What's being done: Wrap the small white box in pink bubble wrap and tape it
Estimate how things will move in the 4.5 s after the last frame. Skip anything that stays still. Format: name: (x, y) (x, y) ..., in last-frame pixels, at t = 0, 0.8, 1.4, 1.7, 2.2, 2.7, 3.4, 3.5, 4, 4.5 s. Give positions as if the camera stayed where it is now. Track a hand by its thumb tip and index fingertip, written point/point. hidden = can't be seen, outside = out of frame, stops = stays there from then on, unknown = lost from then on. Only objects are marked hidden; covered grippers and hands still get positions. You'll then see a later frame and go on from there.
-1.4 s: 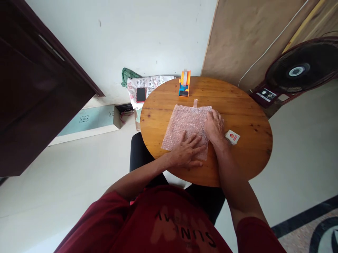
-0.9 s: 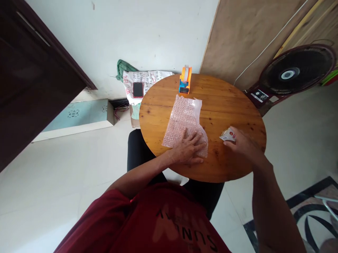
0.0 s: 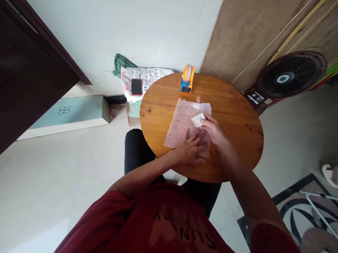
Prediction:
small white box with red logo: (199, 120) (197, 129) stops
pink bubble wrap sheet: (189, 127) (190, 127) (189, 128) (190, 128) (190, 127) (191, 127) (190, 129) (191, 129) (194, 127) (197, 122)
left hand: (206, 163)/(208, 145) (185, 143)/(187, 131) (185, 143)/(188, 124) (185, 143)/(189, 124) (185, 143)/(189, 124) (185, 143)/(189, 125) (183, 147)/(189, 128) (182, 152)/(188, 136) (186, 139)/(188, 139) (195, 127)/(191, 127)
right hand: (199, 120)/(196, 117) (196, 136)/(197, 121) (196, 135)/(196, 123) (195, 135)/(195, 123) (195, 135)/(197, 120) (197, 135)/(197, 120) (196, 135)/(195, 125) (196, 135)/(195, 125) (207, 126)/(203, 120) (215, 126)/(204, 121)

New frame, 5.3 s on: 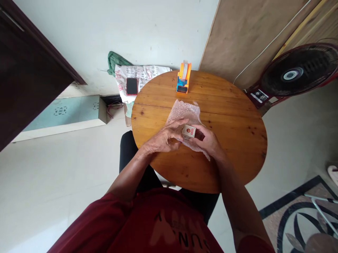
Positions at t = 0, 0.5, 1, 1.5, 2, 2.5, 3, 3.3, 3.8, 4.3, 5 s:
left hand: (179, 143)/(183, 145) (184, 141)/(182, 141) (190, 128)/(186, 129) (193, 130)/(184, 127) (189, 129)/(188, 123) (181, 127)/(180, 121) (170, 127)/(163, 130) (183, 127)/(174, 129) (185, 128)/(181, 128) (189, 126)/(187, 126) (189, 126)/(191, 127)
right hand: (190, 139)/(190, 126) (195, 136)/(193, 123) (201, 132)/(201, 132) (201, 131)/(201, 133) (201, 133)/(197, 129) (192, 135)/(187, 132) (193, 134)/(188, 136) (192, 134)/(189, 135) (190, 134)/(187, 134) (192, 134)/(187, 134) (196, 132)/(190, 136)

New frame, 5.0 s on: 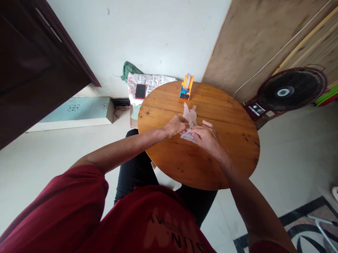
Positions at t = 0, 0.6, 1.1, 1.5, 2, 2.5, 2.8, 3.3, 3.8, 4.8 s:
pink bubble wrap sheet: (190, 124) (191, 124) (195, 127) (198, 125) (198, 127) (196, 128) (196, 127) (193, 125) (191, 124) (191, 125)
right hand: (193, 132)/(188, 136) (196, 132)/(191, 137) (198, 126)/(198, 126) (204, 123)/(205, 128) (202, 122)/(204, 127) (202, 137)/(201, 137) (200, 134)/(202, 138) (196, 127)/(197, 128) (193, 128)/(194, 127) (193, 132)/(190, 125)

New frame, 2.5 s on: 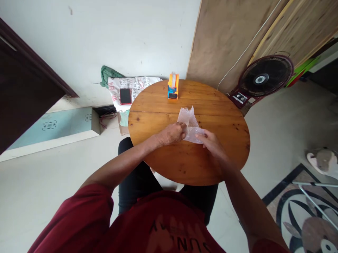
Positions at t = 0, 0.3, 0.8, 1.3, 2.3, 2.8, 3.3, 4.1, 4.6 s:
pink bubble wrap sheet: (190, 126) (189, 126) (187, 124) (185, 123) stops
left hand: (184, 133)/(184, 132) (184, 132)/(184, 132) (185, 133)/(185, 131) (185, 133)/(186, 130) (186, 131)/(188, 124) (183, 133)/(187, 122) (183, 133)/(185, 129) (183, 133)/(187, 128) (183, 133)/(188, 129)
right hand: (197, 135)/(196, 134) (195, 131)/(197, 135) (190, 125)/(191, 127) (187, 127)/(188, 126) (188, 131)/(183, 125) (193, 126)/(192, 118) (187, 125)/(185, 127) stops

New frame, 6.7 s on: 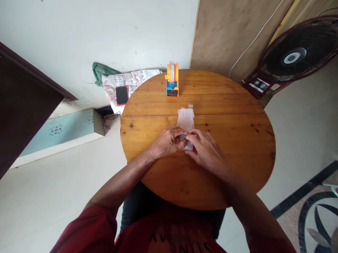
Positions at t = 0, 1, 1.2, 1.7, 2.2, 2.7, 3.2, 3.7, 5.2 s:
pink bubble wrap sheet: (186, 128) (187, 138) stops
right hand: (189, 149)/(184, 141) (191, 148)/(188, 144) (191, 146)/(188, 144) (190, 144)/(193, 146) (191, 144)/(192, 145) (188, 151)/(188, 140) (186, 147)/(187, 140) (187, 140)/(187, 133) (195, 126)/(196, 119)

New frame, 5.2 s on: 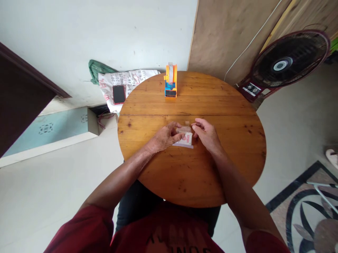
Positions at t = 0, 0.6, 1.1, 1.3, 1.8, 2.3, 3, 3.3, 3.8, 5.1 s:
left hand: (186, 135)/(181, 129) (187, 136)/(181, 128) (186, 135)/(182, 124) (185, 135)/(181, 123) (185, 136)/(181, 122) (184, 136)/(182, 122) (185, 136)/(184, 126) (185, 135)/(186, 129) (185, 135)/(186, 131) (180, 133)/(184, 131)
right hand: (193, 126)/(193, 120) (190, 123)/(191, 115) (189, 120)/(188, 116) (188, 121)/(187, 116) (188, 121)/(187, 117) (188, 123)/(188, 119) (186, 126)/(186, 124) (186, 127)/(186, 125) (186, 127)/(186, 126) (192, 141)/(181, 138)

